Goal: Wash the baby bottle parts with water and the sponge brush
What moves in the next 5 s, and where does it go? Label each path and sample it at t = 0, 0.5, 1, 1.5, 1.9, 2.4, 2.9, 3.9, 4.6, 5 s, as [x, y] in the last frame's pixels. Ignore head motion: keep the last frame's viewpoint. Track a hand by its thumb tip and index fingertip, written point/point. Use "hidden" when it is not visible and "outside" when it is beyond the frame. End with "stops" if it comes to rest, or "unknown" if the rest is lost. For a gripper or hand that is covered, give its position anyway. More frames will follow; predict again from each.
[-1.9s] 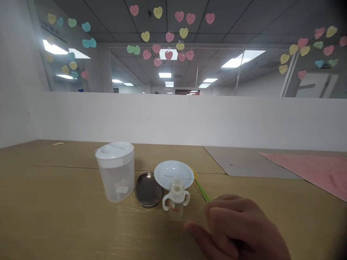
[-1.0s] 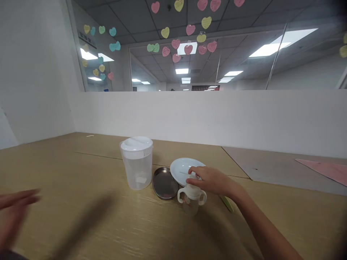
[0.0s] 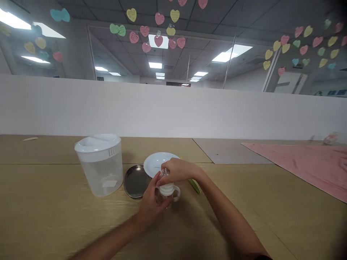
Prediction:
white screw ring: [166, 188] [166, 188] [166, 188] [163, 182] [162, 180] [161, 169] [168, 146] [170, 143] [161, 148] [160, 150]
clear silicone nipple: hidden [164, 175] [164, 175] [164, 176] [165, 175] [164, 163] [173, 140] [176, 141] [169, 146] [166, 148]
bottle straw with white weight: hidden hidden hidden hidden hidden [163, 181] [165, 162] [165, 160] hidden hidden
left hand: [170, 196]/[159, 173] [170, 193]/[160, 173] [169, 193]/[160, 174] [169, 192]/[159, 173] [170, 194]/[159, 173] [169, 193]/[160, 174] [162, 180]/[156, 167] [166, 168]/[163, 175] [170, 154]/[169, 146] [168, 154]/[169, 146]
right hand: [158, 186]/[166, 179] [163, 172]/[166, 166] [159, 162]/[160, 165] [165, 188]/[160, 180] [161, 177]/[163, 173] [166, 160]/[160, 158] [175, 137]/[176, 134] [177, 137]/[178, 136] [164, 147]/[162, 142] [164, 144]/[160, 146]

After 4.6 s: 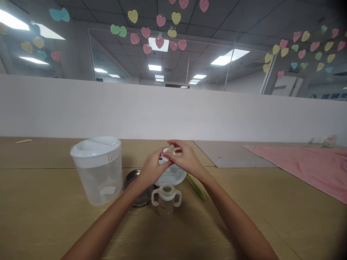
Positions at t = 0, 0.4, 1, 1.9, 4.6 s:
translucent pitcher with white lid: [99, 170] [99, 170] [99, 170] [99, 170] [106, 162]
white screw ring: [167, 154] [166, 155] [166, 154] [165, 155] [165, 178]
left hand: [174, 158]/[173, 149] [173, 159]/[173, 150] [171, 159]/[173, 147] [168, 160]/[170, 149] [98, 135]/[95, 136]
right hand: [167, 151]/[165, 146] [168, 149]/[163, 150] [170, 146]/[165, 148] [171, 145]/[167, 146] [200, 168]/[200, 170]

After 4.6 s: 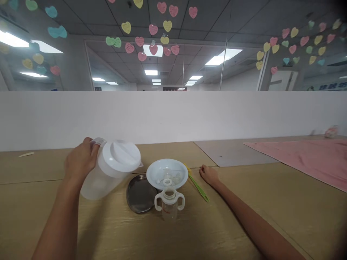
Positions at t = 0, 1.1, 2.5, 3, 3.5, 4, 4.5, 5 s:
translucent pitcher with white lid: [108, 170] [134, 169] hidden hidden [103, 177] stops
yellow sponge brush with green handle: [197, 185] [197, 185] [197, 185] [197, 185] [197, 185] [195, 171] [195, 169] [184, 174]
bottle straw with white weight: hidden hidden hidden hidden hidden hidden [171, 168] [170, 158]
left hand: [99, 144]/[96, 145] [137, 147]/[137, 148] unknown
right hand: [202, 169]/[202, 172] [201, 170]/[202, 172] [201, 170]/[202, 172] [201, 170]/[202, 172] [202, 172]/[202, 181] [198, 178]/[197, 176] [198, 180]/[194, 170] [195, 183]/[187, 173]

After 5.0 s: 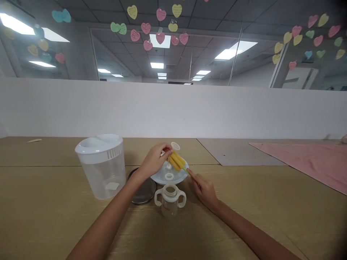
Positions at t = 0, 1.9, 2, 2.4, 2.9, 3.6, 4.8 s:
yellow sponge brush with green handle: [185, 170] [188, 165] [188, 165] [190, 165] [190, 168] [185, 174] [195, 161]
clear bottle cap: hidden hidden hidden [164, 158] [174, 149] [172, 163] [143, 176]
bottle straw with white weight: [171, 153] [135, 182] stops
right hand: [195, 180]/[188, 170] [195, 176]/[191, 166] [195, 176]/[191, 166] [195, 176]/[191, 168] [197, 177]/[192, 172] [194, 180]/[190, 177] [200, 171]/[195, 172]

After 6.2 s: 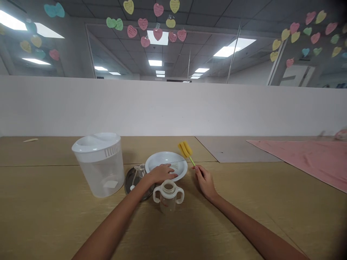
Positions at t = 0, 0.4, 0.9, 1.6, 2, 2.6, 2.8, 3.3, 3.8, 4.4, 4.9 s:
clear silicone nipple: hidden hidden hidden hidden hidden hidden hidden hidden [171, 149] [163, 154] [168, 157]

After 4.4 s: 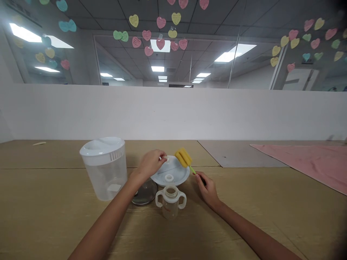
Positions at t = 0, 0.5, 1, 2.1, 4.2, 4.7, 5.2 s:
yellow sponge brush with green handle: [190, 168] [189, 167] [185, 172] [189, 168] stops
white screw ring: [169, 178] [169, 178] [169, 178] [169, 178] hidden [168, 179] [172, 157]
clear silicone nipple: [165, 158] [170, 161] [170, 159] hidden [144, 173] [144, 173] hidden
left hand: [167, 158]/[167, 159] [169, 161]/[170, 161] [168, 157]/[169, 156] [140, 178]/[138, 178] unknown

